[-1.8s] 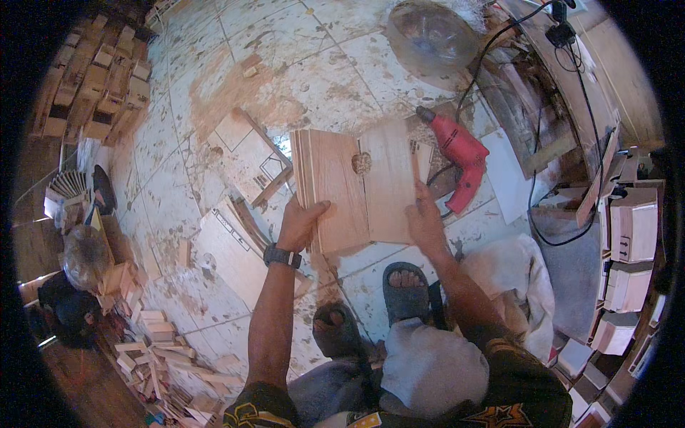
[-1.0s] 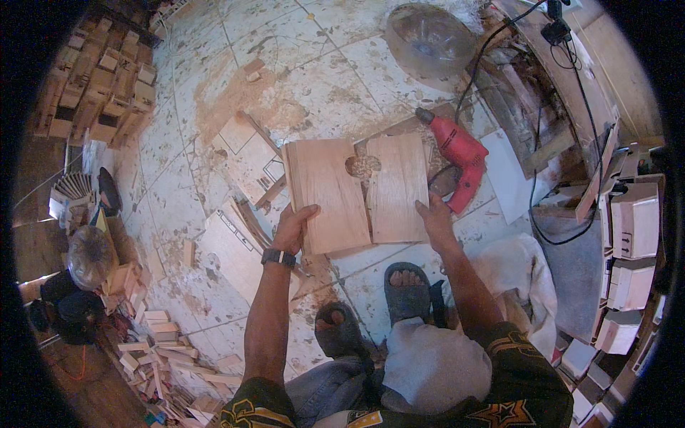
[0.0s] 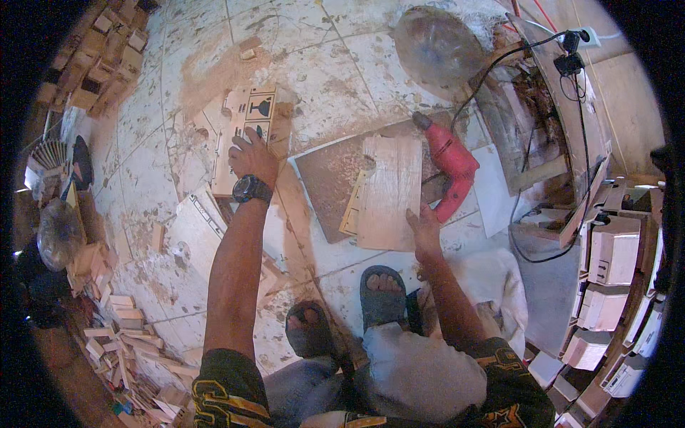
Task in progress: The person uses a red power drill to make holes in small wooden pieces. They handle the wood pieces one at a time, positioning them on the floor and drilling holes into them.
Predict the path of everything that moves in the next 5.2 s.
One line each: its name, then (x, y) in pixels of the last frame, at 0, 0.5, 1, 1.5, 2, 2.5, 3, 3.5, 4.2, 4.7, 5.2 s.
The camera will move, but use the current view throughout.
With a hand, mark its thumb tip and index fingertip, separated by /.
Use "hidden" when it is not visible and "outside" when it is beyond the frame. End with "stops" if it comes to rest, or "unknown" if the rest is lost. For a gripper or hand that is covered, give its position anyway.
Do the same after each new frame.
red power drill: (453, 159) (453, 159) (453, 159) (453, 159) (452, 157) (454, 151) (434, 212) (419, 222) (419, 220) (412, 224) (410, 224)
plain notched plywood piece: (391, 194) (365, 208) (345, 202) (352, 203) (356, 204) (346, 196) stops
left hand: (263, 148)/(245, 131) (345, 204)/(338, 199) (318, 197)/(322, 202) (330, 201)/(333, 187) (341, 194)/(330, 177) (332, 199)/(317, 182) (336, 197)/(320, 176) (335, 195)/(322, 178) (336, 195)/(322, 176) (344, 197)/(322, 179) (338, 197)/(322, 183)
right hand: (408, 211)/(408, 200) (373, 233)/(375, 221) (359, 222)/(359, 211) (364, 228)/(363, 220) (458, 183)/(456, 184) (465, 170)/(451, 168) (447, 260)/(459, 222) (435, 264)/(451, 220) (440, 267)/(453, 227) (435, 267)/(452, 222) (433, 266)/(450, 210)

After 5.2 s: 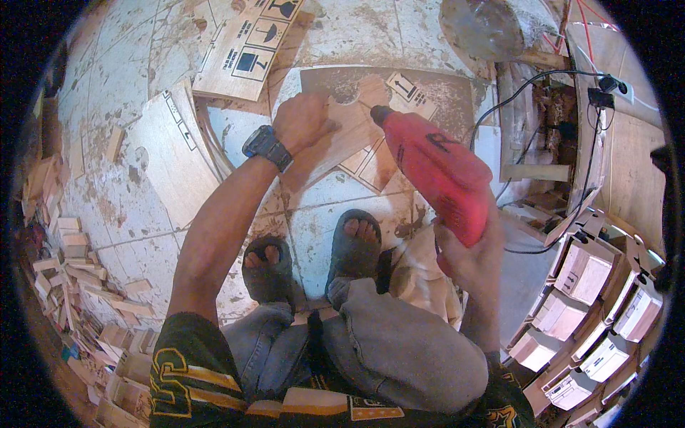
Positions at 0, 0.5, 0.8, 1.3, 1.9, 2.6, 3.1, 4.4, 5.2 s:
red power drill: (441, 171) (446, 171) (487, 178) (479, 175) (484, 187) (469, 139) (469, 139) (472, 123) (481, 103)
plain notched plywood piece: (340, 134) (349, 136) (340, 123) (256, 42) stops
notched plywood piece with printed arrows: (375, 150) (375, 150) (375, 150) (375, 150) (400, 124) (394, 123) stops
left hand: (335, 125)/(321, 106) (342, 125)/(328, 106) (329, 106)/(307, 99) (242, 32)/(214, 31) (387, 160)/(352, 117) (398, 157)/(365, 113) stops
right hand: (441, 224)/(471, 172) (447, 229)/(477, 179) (471, 229)/(491, 201) (462, 221)/(479, 196) (465, 232)/(482, 211) (470, 191)/(490, 150) (473, 192)/(492, 147) (483, 174)/(496, 125) (492, 142)/(498, 101)

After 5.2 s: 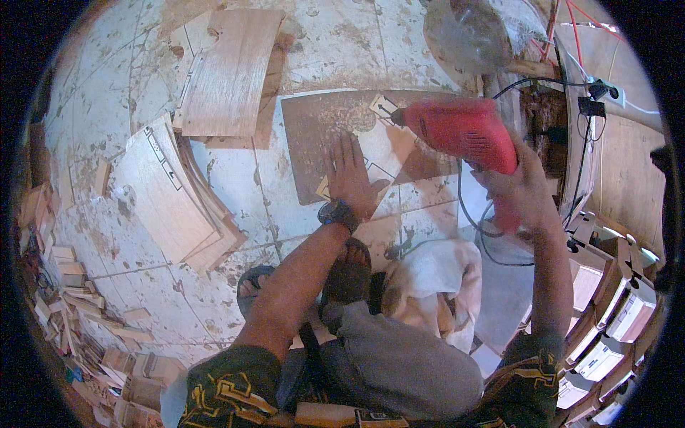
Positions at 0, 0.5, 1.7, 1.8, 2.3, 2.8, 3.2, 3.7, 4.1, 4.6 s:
red power drill: (468, 134) (467, 138) (461, 129) (459, 131) (460, 136) (477, 154) (448, 149) (443, 145) (439, 162) (439, 162)
notched plywood piece with printed arrows: (377, 153) (376, 153) (376, 154) (377, 154) (378, 156) (383, 175) (329, 168) (168, 193) (165, 197) (166, 225)
thick stack of pale plywood pieces: (172, 193) (172, 193) (172, 193) (172, 193) (172, 193) (172, 193) (172, 193) (172, 193) (178, 203) (174, 228)
left hand: (386, 181)/(351, 136) (385, 180)/(351, 135) (386, 178)/(352, 135) (385, 178)/(351, 135) (385, 180)/(350, 136) (367, 168)/(349, 142) (307, 142)/(297, 133) (156, 201)/(143, 207) (172, 206)/(180, 214) (179, 228)/(184, 210)
right hand: (478, 173)/(485, 126) (476, 180)/(484, 136) (478, 167)/(473, 123) (475, 166)/(471, 121) (477, 176)/(479, 125) (481, 180)/(473, 167) (456, 175)/(443, 165) (444, 167)/(450, 170) (214, 184)/(227, 157) (197, 215)/(206, 179)

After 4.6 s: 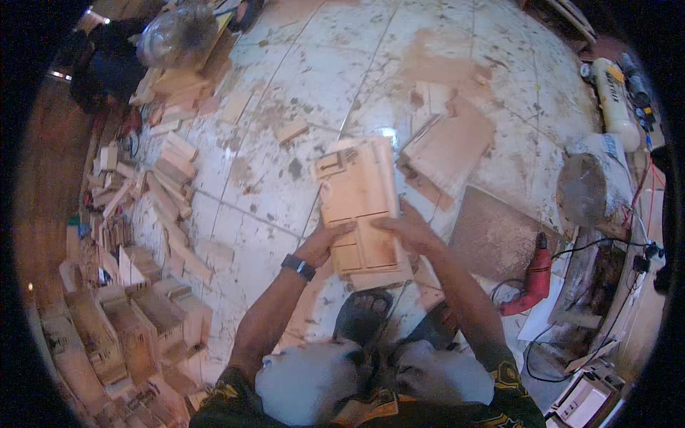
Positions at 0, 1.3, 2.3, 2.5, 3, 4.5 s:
thick stack of pale plywood pieces: (363, 216) (429, 248) (444, 224) (398, 229) (393, 233) (408, 217)
left hand: (352, 219)/(354, 210) (400, 253)/(398, 191) (396, 248)/(399, 198) (371, 240)/(386, 200) (365, 249)/(383, 202) (381, 239)/(391, 218)
right hand: (377, 221)/(386, 201) (422, 263)/(429, 236) (414, 256)/(424, 227) (402, 285)/(411, 262) (414, 257)/(432, 217) (409, 242)/(427, 198)

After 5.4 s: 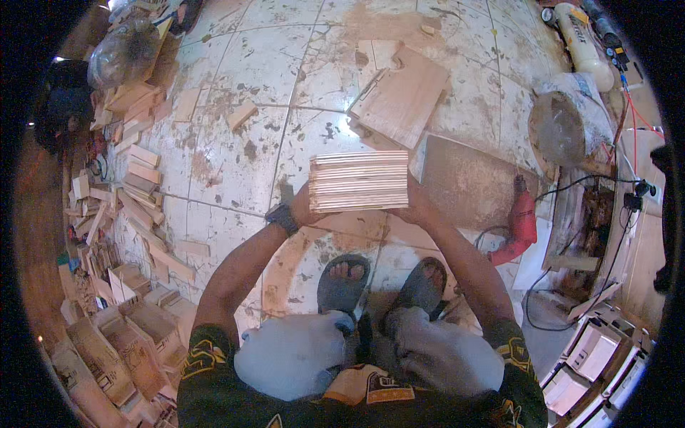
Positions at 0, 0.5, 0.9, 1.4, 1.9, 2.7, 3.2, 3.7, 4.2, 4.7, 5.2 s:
red power drill: (522, 219) (522, 219) (522, 219) (522, 219) (522, 219) (522, 219) (517, 226) (523, 222) (575, 216) (563, 192) (558, 177)
notched plywood piece with printed arrows: hidden hidden hidden (464, 194) (467, 189) (477, 185) (469, 185) (466, 189) stops
thick stack of pale plywood pieces: (359, 182) (348, 171) (345, 182) (464, 197) (466, 194) (474, 191) (468, 188) (465, 191) stops
left hand: (341, 210)/(346, 192) (372, 261)/(374, 247) (359, 247)/(358, 232) (407, 220)/(395, 205) (435, 187)/(427, 193) (472, 227)/(478, 196) (484, 224)/(491, 199) (480, 220)/(488, 200) (477, 220)/(486, 202) (482, 221)/(491, 203) (482, 221)/(494, 203)
right hand: (371, 204)/(379, 161) (354, 197)/(358, 150) (346, 199)/(350, 164) (477, 200)/(471, 193) (477, 197)/(471, 190) (470, 204)/(481, 206) (504, 257)/(511, 263) (518, 252)/(505, 247) (578, 256)/(588, 230) (576, 229)/(584, 188) (576, 209)/(579, 164)

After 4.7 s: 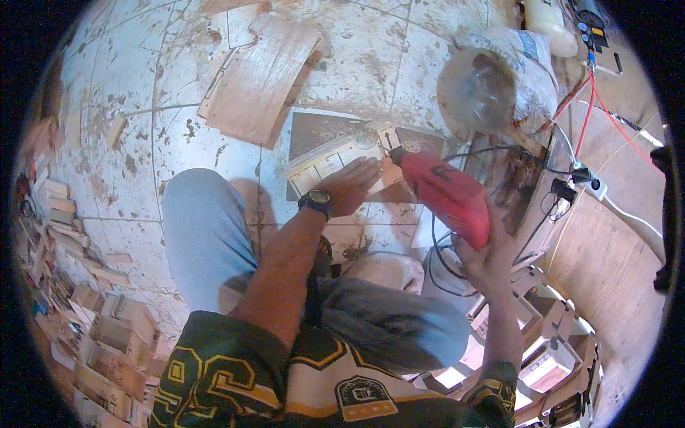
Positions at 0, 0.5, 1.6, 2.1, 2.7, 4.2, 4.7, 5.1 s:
red power drill: (449, 195) (440, 182) (429, 169) (432, 173) (432, 175) (422, 167) (463, 198) (420, 195)
right hand: (460, 238)/(484, 192) (458, 223)/(477, 170) (454, 214)/(463, 155) (456, 216)/(465, 157) (453, 217)/(466, 160) (437, 197)/(448, 144) (480, 236)/(497, 179) (446, 236)/(457, 178)

